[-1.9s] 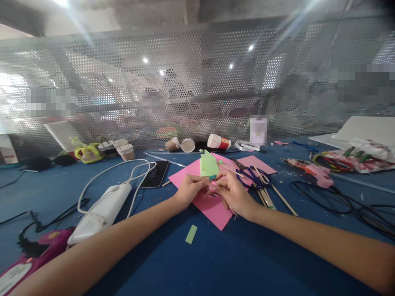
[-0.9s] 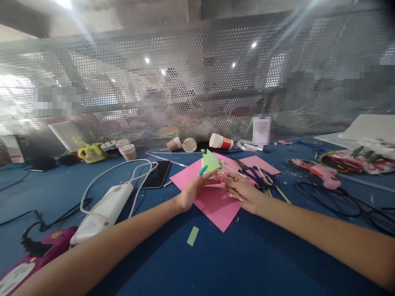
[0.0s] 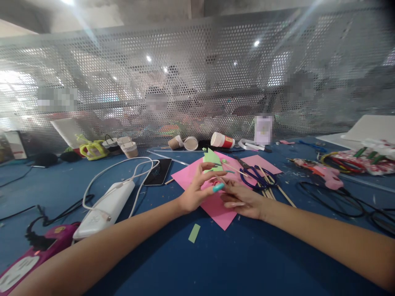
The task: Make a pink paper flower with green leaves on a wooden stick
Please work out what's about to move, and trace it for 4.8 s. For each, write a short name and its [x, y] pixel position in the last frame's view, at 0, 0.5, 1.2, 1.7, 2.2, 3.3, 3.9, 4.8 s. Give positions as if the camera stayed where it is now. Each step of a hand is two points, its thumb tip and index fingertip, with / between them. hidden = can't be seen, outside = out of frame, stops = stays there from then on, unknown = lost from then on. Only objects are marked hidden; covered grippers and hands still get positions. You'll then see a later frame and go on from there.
curled pink paper strip: [215, 183] [219, 186] [216, 184] [221, 177] [217, 178] [221, 182] [222, 185] [223, 187]
left hand: [220, 186]/[226, 174] [222, 182]/[234, 180] [220, 175]/[226, 181] [224, 184]/[225, 182] [220, 180]/[218, 182] [220, 185]/[225, 186] [223, 189]/[225, 187] [220, 188]/[224, 188]
right hand: [218, 183]/[218, 183] [219, 181]/[219, 188] [235, 161]/[221, 179] [229, 164]/[226, 180] [221, 173]/[219, 180] [220, 174]/[216, 177] [219, 176]/[223, 181] [218, 178]/[217, 178]

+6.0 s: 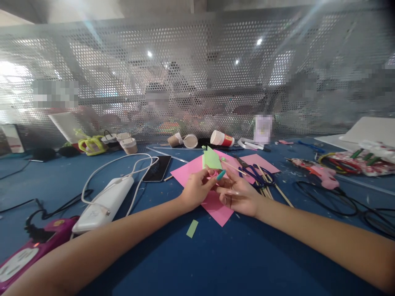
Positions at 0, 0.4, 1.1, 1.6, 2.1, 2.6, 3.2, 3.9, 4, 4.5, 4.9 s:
curled pink paper strip: [215, 175] [217, 177] [220, 181] [220, 182] [220, 183] [220, 181] [218, 182] [217, 180] [218, 181] stops
left hand: [219, 176]/[218, 177] [221, 180]/[217, 186] [220, 184]/[224, 183] [216, 186]/[228, 176] [217, 187]/[226, 176] [219, 186]/[227, 177] [225, 185]/[225, 184] [221, 183]/[220, 185] [223, 186]/[223, 183] [221, 184]/[222, 188] [224, 188]/[227, 176]
right hand: [220, 170]/[218, 175] [216, 177]/[219, 178] [217, 177]/[210, 171] [217, 178]/[209, 170] [219, 174]/[213, 174] [217, 176]/[219, 179] [217, 177]/[220, 180] [223, 175]/[218, 182] [221, 176]/[219, 181] [219, 178]/[219, 180] [218, 180]/[214, 171]

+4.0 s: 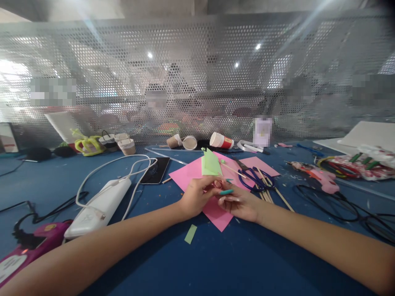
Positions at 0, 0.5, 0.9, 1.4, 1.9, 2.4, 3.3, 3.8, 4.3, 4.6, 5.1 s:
left hand: [223, 189]/[223, 187] [221, 188]/[222, 191] [224, 192]/[226, 179] [219, 188]/[221, 193] [226, 193]/[230, 186] [225, 192]/[218, 193] [219, 190]/[220, 192] [222, 197]/[224, 191] [226, 199]/[225, 193] [223, 191]/[217, 195] [222, 192]/[219, 195]
right hand: [221, 180]/[218, 185] [219, 181]/[219, 183] [217, 183]/[213, 174] [215, 186]/[216, 182] [216, 181]/[218, 184] [219, 179]/[218, 189] [219, 178]/[210, 180] [219, 184]/[218, 189] [218, 186]/[215, 189] [218, 181]/[216, 188] [217, 182]/[215, 184]

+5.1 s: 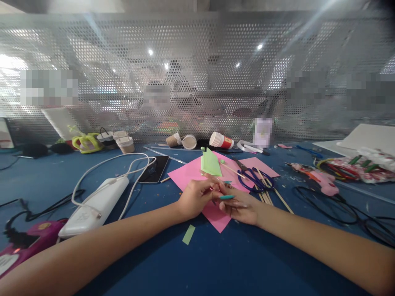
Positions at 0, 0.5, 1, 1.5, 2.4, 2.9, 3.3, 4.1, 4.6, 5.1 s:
curled pink paper strip: [216, 188] [209, 177] [211, 177] [210, 174] [210, 173] [211, 174] [207, 172] [214, 171] [213, 174] [215, 176]
left hand: [221, 193]/[218, 196] [220, 181]/[216, 176] [220, 182]/[212, 170] [215, 178]/[208, 166] [213, 175]/[212, 166] [211, 172]/[211, 165] [206, 167]/[205, 161] [207, 169]/[206, 163] [213, 179]/[209, 169] [216, 182]/[215, 172]
right hand: [216, 183]/[214, 184] [226, 167]/[215, 179] [229, 167]/[211, 172] [229, 166]/[213, 163] [221, 176]/[215, 170] [222, 176]/[215, 170] [221, 176]/[218, 169] [228, 172]/[226, 165] [225, 176]/[220, 168] [226, 176]/[220, 169]

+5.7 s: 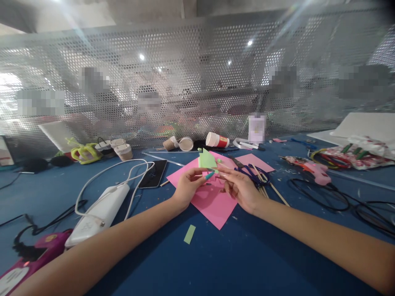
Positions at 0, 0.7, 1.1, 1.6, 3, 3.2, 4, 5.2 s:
left hand: [210, 176]/[209, 170] [207, 174]/[205, 167] [206, 172]/[203, 167] [205, 172]/[205, 167] [218, 189]/[215, 169] [218, 189]/[215, 171] [212, 176]/[214, 169] [216, 183]/[213, 170]
right hand: [223, 174]/[216, 170] [224, 172]/[224, 171] [227, 171]/[230, 171] [224, 173]/[222, 172] [222, 178]/[222, 184] [222, 178]/[222, 184] [225, 176]/[224, 182] [228, 175]/[227, 180]

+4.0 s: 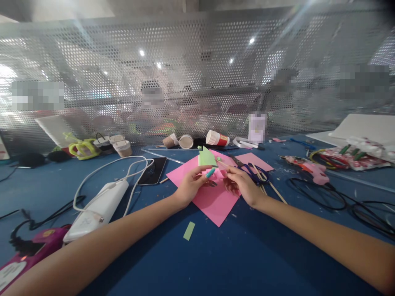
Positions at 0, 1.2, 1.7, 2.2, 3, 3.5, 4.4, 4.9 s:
left hand: [212, 174]/[214, 167] [216, 181]/[213, 168] [212, 175]/[209, 167] [204, 168]/[202, 162] [210, 172]/[210, 167] [216, 183]/[210, 157] [209, 176]/[209, 164] [211, 173]/[209, 167]
right hand: [225, 174]/[224, 180] [228, 173]/[227, 178] [234, 167]/[232, 170] [237, 165]/[236, 168] [227, 173]/[224, 178] [228, 173]/[226, 177] [227, 175]/[226, 180] [223, 180]/[223, 186]

